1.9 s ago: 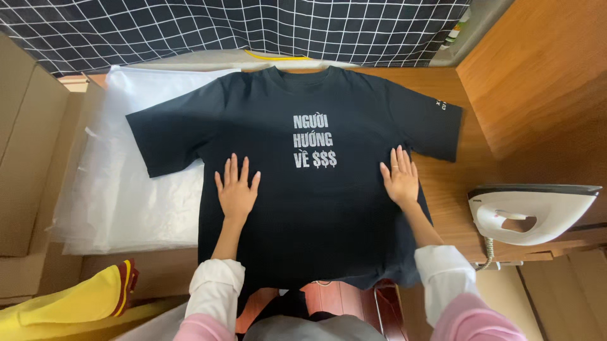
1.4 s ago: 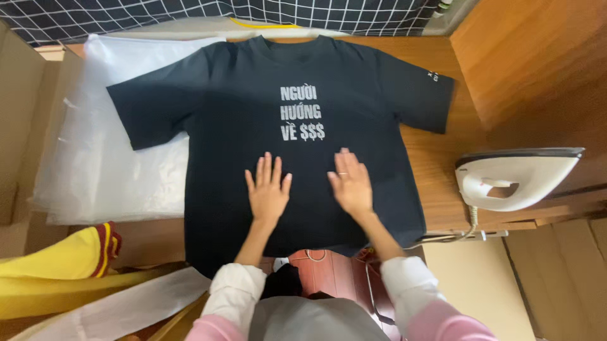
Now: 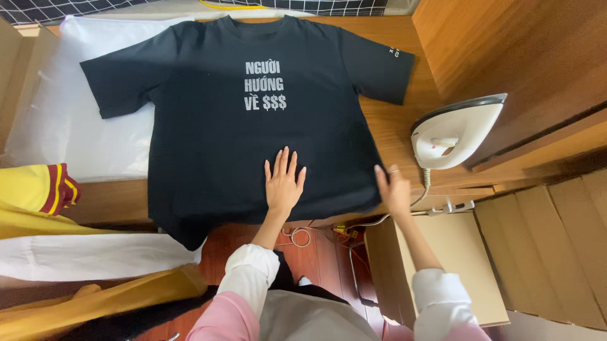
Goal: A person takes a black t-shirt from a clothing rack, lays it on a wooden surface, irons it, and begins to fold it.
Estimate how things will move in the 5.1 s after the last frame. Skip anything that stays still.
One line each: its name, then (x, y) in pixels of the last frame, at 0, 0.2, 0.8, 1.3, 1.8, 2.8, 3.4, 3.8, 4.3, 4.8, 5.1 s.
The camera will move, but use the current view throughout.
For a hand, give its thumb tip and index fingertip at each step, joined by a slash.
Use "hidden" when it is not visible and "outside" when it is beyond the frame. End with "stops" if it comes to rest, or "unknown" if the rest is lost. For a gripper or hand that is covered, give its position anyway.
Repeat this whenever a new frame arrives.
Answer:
left hand: (305, 169)/(296, 153) (306, 170)/(296, 153) (306, 170)/(297, 152) (218, 175)/(205, 161) (244, 157)/(235, 141) (195, 132)/(183, 120) (221, 141)/(215, 125) (220, 155)/(207, 141) (197, 164)/(192, 149) (183, 165)/(177, 157) (189, 178)/(177, 170)
right hand: (375, 169)/(386, 178) (375, 180)/(385, 186) (334, 170)/(340, 152) (370, 170)/(376, 152) (313, 159)/(320, 140) (331, 129)/(340, 115) (299, 136)/(305, 118) (303, 148)/(313, 131) (352, 168)/(362, 152) (433, 158)/(461, 160) (430, 150)/(437, 153)

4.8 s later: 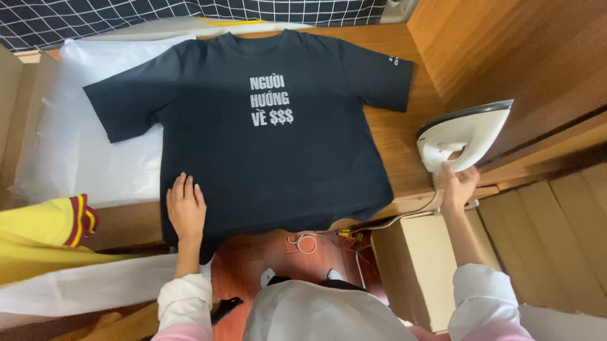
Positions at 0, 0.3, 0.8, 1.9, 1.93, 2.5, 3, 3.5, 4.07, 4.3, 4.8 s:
white electric clothes iron: (459, 137) (459, 137) (413, 161) (267, 215) (269, 213) (361, 189) (352, 197) (293, 198) (360, 157) (360, 160) (284, 158)
left hand: (197, 185)/(192, 177) (205, 198)/(192, 191) (203, 212)/(188, 216) (171, 219)/(167, 225) (171, 219)/(167, 225) (165, 220)/(162, 224) (214, 196)/(208, 189) (237, 190)/(220, 180) (238, 191)/(220, 181) (235, 187)/(217, 176) (251, 139)/(239, 127)
right hand: (440, 162)/(468, 163) (438, 156)/(445, 158) (409, 140)/(411, 143) (260, 197)/(263, 196) (263, 195)/(267, 194) (360, 168)/(365, 167) (336, 180)/(339, 178) (274, 182)/(277, 177) (351, 132)/(355, 134) (353, 133)/(355, 135) (268, 144)/(271, 143)

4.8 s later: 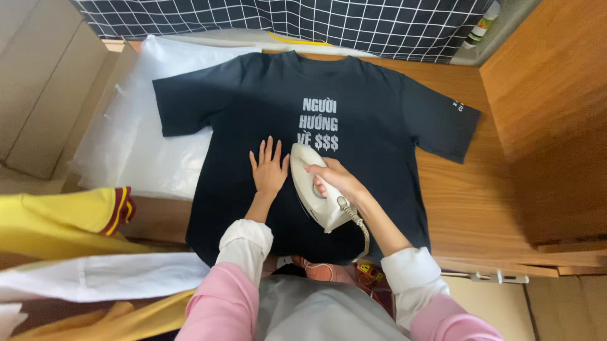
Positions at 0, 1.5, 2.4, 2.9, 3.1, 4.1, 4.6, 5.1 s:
white electric clothes iron: (318, 188) (321, 129) (374, 120) (350, 99) (356, 91) (337, 107) (335, 118) (382, 121)
left hand: (288, 156)/(280, 141) (301, 108)/(303, 97) (303, 103)/(298, 91) (328, 109)/(331, 95) (331, 108)/(332, 94) (315, 104)/(319, 95) (291, 103)/(288, 92) (292, 104)/(289, 93)
right hand: (304, 168)/(308, 167) (317, 107)/(321, 94) (375, 90)/(384, 83) (354, 72)/(360, 65) (359, 62)/(367, 57) (338, 79)/(346, 71) (337, 95)/(343, 85) (395, 93)/(405, 88)

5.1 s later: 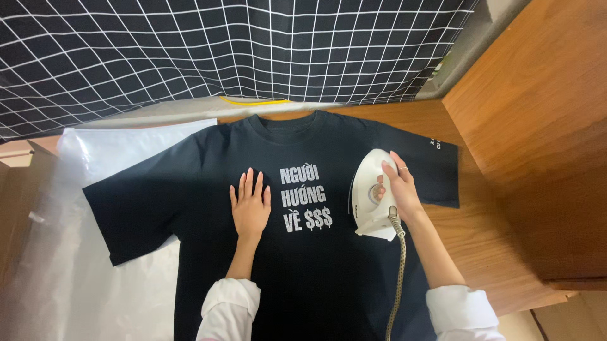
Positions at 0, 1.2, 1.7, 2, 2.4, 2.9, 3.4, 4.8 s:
white electric clothes iron: (376, 194) (382, 205) (351, 204) (345, 180) (368, 172) (320, 229) (362, 226) (407, 252)
left hand: (268, 187)/(261, 174) (263, 185)/(260, 173) (262, 185)/(260, 173) (263, 185)/(261, 172) (263, 184)/(260, 171) (270, 209)/(265, 195) (271, 217)/(263, 201) (273, 248)/(258, 233)
right hand: (384, 164)/(391, 154) (386, 179)/(389, 165) (349, 177)/(352, 163) (344, 154)/(347, 140) (369, 142)/(378, 132) (314, 202)/(313, 183) (362, 201)/(362, 184) (412, 226)/(412, 211)

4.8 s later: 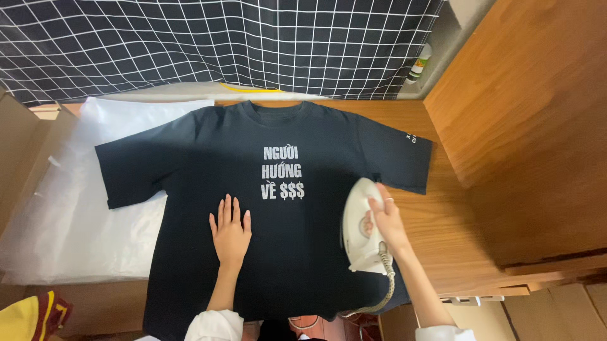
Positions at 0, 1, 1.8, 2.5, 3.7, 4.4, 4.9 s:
white electric clothes iron: (365, 225) (335, 267) (327, 301) (388, 321) (433, 211) (397, 162) (387, 153)
left hand: (248, 212)/(237, 199) (255, 240)/(242, 225) (262, 258)/(258, 242) (262, 264)/(259, 248) (343, 191)/(337, 178) (351, 160)/(345, 148) (354, 155)/(348, 142)
right hand: (370, 201)/(375, 190) (329, 247)/(328, 228) (317, 285)/(319, 256) (389, 299)/(395, 276) (429, 187)/(429, 172) (389, 144)/(386, 132) (382, 135)/(380, 123)

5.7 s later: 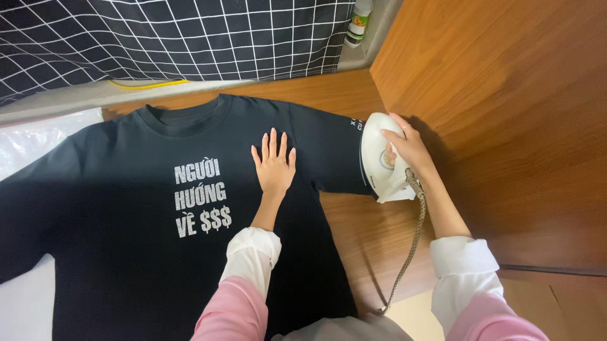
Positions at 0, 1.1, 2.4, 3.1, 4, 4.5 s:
white electric clothes iron: (386, 157) (347, 163) (334, 147) (365, 183) outside outside
left hand: (293, 149)/(285, 135) (290, 149)/(284, 134) (291, 149)/(284, 133) (279, 145)/(280, 143) outside outside
right hand: (380, 135)/(390, 116) (338, 144)/(340, 124) (326, 126)/(326, 109) (361, 147)/(373, 140) (292, 298)/(291, 284) (282, 305)/(284, 280)

